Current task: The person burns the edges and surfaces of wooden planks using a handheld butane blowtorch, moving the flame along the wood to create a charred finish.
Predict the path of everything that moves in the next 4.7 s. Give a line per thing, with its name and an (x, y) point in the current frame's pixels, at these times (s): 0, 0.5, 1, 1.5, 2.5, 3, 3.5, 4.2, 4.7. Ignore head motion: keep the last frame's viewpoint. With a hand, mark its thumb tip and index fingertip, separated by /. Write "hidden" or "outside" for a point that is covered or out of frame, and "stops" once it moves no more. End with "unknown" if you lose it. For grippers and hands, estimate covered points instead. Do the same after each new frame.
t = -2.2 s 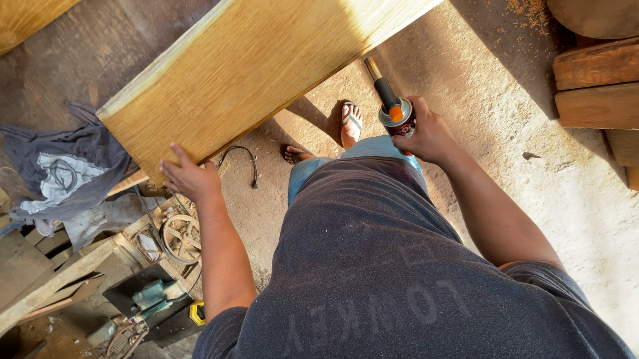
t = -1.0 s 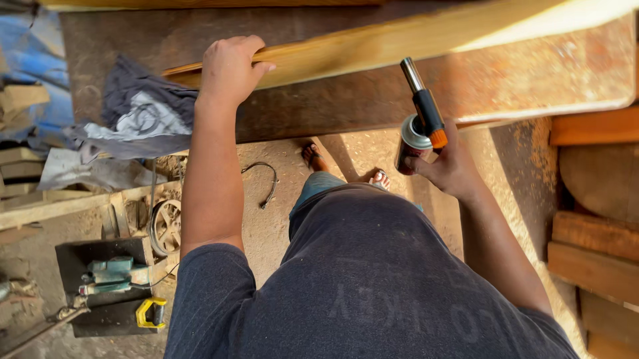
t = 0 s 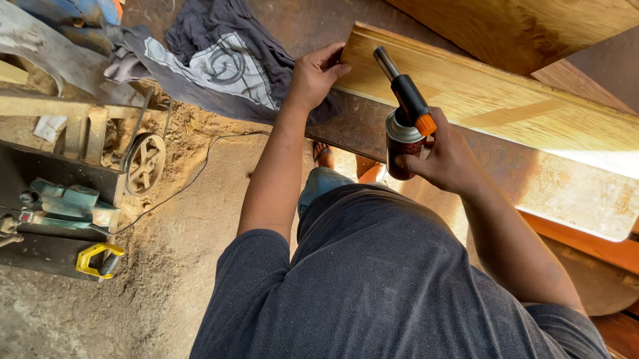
long light-yellow wooden plank: (494, 105) (495, 98) (495, 100) (495, 98) (490, 98) (485, 101) (479, 101) (472, 103) (472, 103)
butane blowtorch with red and black canister: (406, 124) (407, 120) (406, 122) (412, 129) (409, 135) (398, 133) (416, 146) (406, 156) (397, 158)
left hand: (350, 68)/(347, 43) (354, 67)/(350, 42) (355, 68)/(350, 42) (352, 68)/(347, 42) (351, 73)/(345, 48) (349, 74)/(344, 50) (343, 76)/(338, 51) (336, 79)/(333, 55) (337, 81)/(334, 57)
right hand: (399, 160)/(413, 114) (400, 156)/(417, 111) (398, 159)/(415, 112) (404, 166)/(423, 119) (400, 169)/(420, 126) (390, 165)/(406, 120) (406, 178)/(426, 137) (400, 183)/(421, 144) (401, 189)/(423, 150)

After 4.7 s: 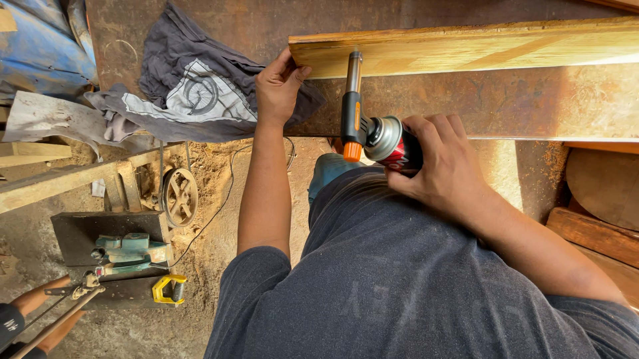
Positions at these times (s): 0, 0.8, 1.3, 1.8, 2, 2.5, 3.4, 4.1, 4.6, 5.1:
long light-yellow wooden plank: (464, 48) (461, 52) (460, 50) (460, 49) (460, 50) (453, 55) (437, 58) (436, 60) (445, 68) (454, 72)
butane blowtorch with red and black canister: (382, 138) (392, 136) (395, 137) (402, 137) (405, 137) (416, 137) (428, 135) (432, 135) (444, 153) (444, 159)
left hand: (310, 68)/(300, 43) (301, 69)/(291, 44) (292, 68)/(283, 45) (287, 67)/(279, 45) (286, 66)/(279, 44) (282, 66)/(276, 44) (274, 67)/(265, 46) (271, 68)/(263, 49) (271, 71)/(256, 46) (303, 72)/(294, 49)
right hand: (395, 169)/(407, 122) (402, 168)/(418, 121) (403, 171)/(422, 123) (406, 171)/(428, 123) (408, 170)/(431, 124) (415, 171)/(445, 126) (420, 171)/(454, 127) (423, 171)/(457, 129) (431, 189)/(467, 145) (432, 192)/(466, 151)

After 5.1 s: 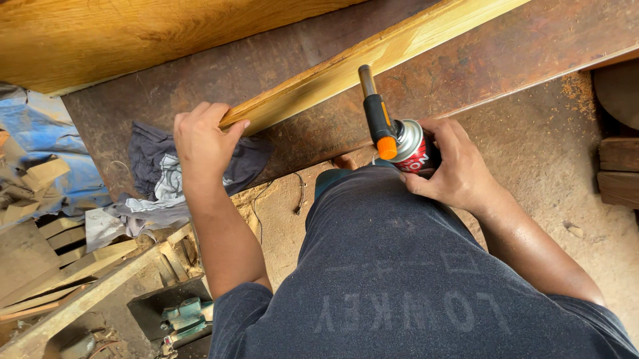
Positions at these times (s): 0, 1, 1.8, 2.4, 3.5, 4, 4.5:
long light-yellow wooden plank: (379, 55) (375, 54) (370, 57) (370, 63) (362, 62) (361, 58) (377, 65)
butane blowtorch with red and black canister: (402, 140) (415, 138) (403, 141) (411, 141) (415, 138) (443, 128) (482, 110)
left hand: (247, 125)/(231, 112) (241, 130)/(221, 120) (237, 131)/(216, 121) (240, 136)/(224, 130) (262, 123)/(241, 119) (278, 117)/(257, 114) (292, 112)/(275, 108)
right hand: (406, 175)/(420, 123) (416, 174)/(430, 120) (411, 173)/(427, 124) (417, 173)/(432, 123) (421, 174)/(431, 119) (447, 170)/(458, 110) (497, 146)/(472, 105)

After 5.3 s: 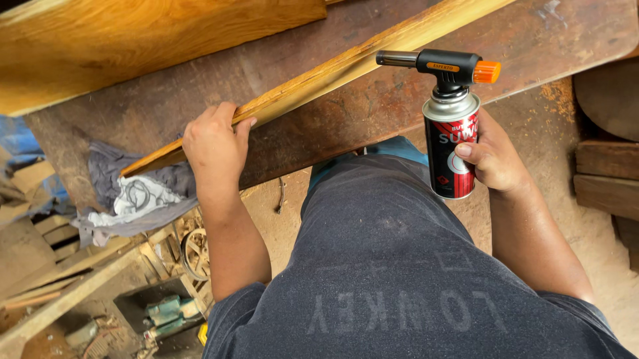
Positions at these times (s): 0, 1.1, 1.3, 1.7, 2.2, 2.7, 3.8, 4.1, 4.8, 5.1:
long light-yellow wooden plank: (334, 74) (352, 68) (354, 68) (355, 70) (350, 68) (346, 71) (333, 72) (327, 73) (320, 73) (320, 70)
butane blowtorch with red and black canister: (450, 115) (455, 101) (453, 100) (452, 101) (460, 102) (468, 101) (487, 97) (496, 94) (528, 90) (536, 87)
left hand: (253, 119)/(235, 115) (260, 119)/(239, 114) (259, 119)/(239, 114) (260, 118)/(241, 110) (254, 120)/(235, 113) (251, 121)/(231, 117) (234, 125)/(213, 119) (226, 125)/(203, 117) (209, 126)/(192, 115) (204, 125)/(188, 115)
right hand: (459, 148)/(442, 104) (468, 132)/(450, 89) (469, 133)/(447, 91) (464, 135)/(445, 94) (473, 136)/(454, 92) (481, 135)/(462, 88) (498, 132)/(480, 86) (508, 131)/(490, 84) (538, 128)/(521, 76) (545, 127)/(528, 76)

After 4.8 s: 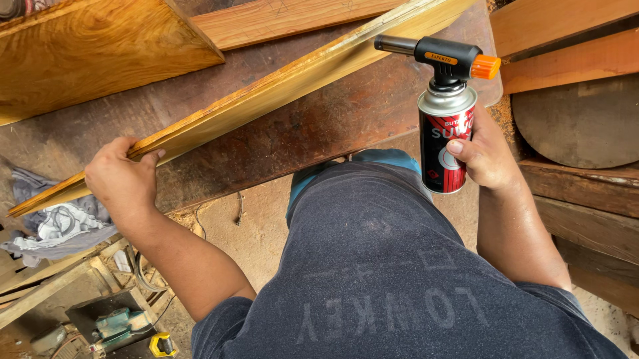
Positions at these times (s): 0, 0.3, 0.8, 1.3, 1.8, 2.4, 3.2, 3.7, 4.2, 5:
butane blowtorch with red and black canister: (446, 108) (453, 105) (462, 105) (477, 101) (499, 98) (529, 96) (538, 90) (523, 92) (514, 96) (517, 111)
left hand: (156, 153)/(137, 143) (152, 152)/(134, 143) (153, 154)/(132, 144) (149, 156)/(123, 148) (144, 162)/(121, 155) (138, 162)/(114, 157) (136, 166)/(112, 160) (135, 165)/(110, 158) (138, 163)/(113, 155) (140, 161)/(115, 152)
right hand: (453, 145)/(444, 94) (460, 143)/(451, 94) (466, 141)/(458, 92) (477, 139)/(471, 87) (496, 136)/(492, 85) (526, 127)/(523, 78) (536, 116)/(532, 67) (521, 121)/(515, 74) (516, 130)/(492, 87) (493, 150)/(488, 104)

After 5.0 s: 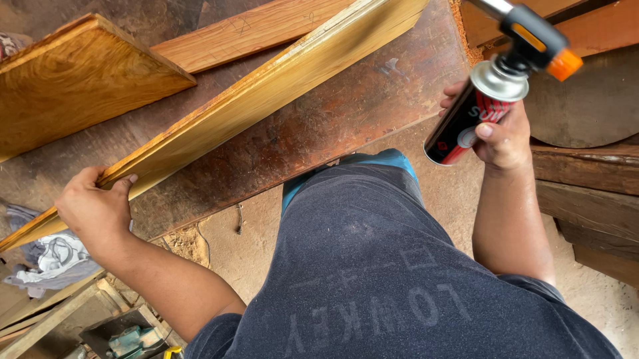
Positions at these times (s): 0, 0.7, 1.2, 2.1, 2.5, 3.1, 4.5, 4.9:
butane blowtorch with red and black canister: (493, 88) (461, 95) (433, 102) (419, 101) (423, 98) (436, 93) (433, 99) (427, 106)
right hand: (473, 130)/(465, 84) (449, 128)/(438, 98) (435, 127)/(420, 100) (425, 120)/(428, 85) (428, 119)/(431, 82) (440, 115)/(446, 75) (438, 122)/(441, 80) (435, 126)/(435, 85)

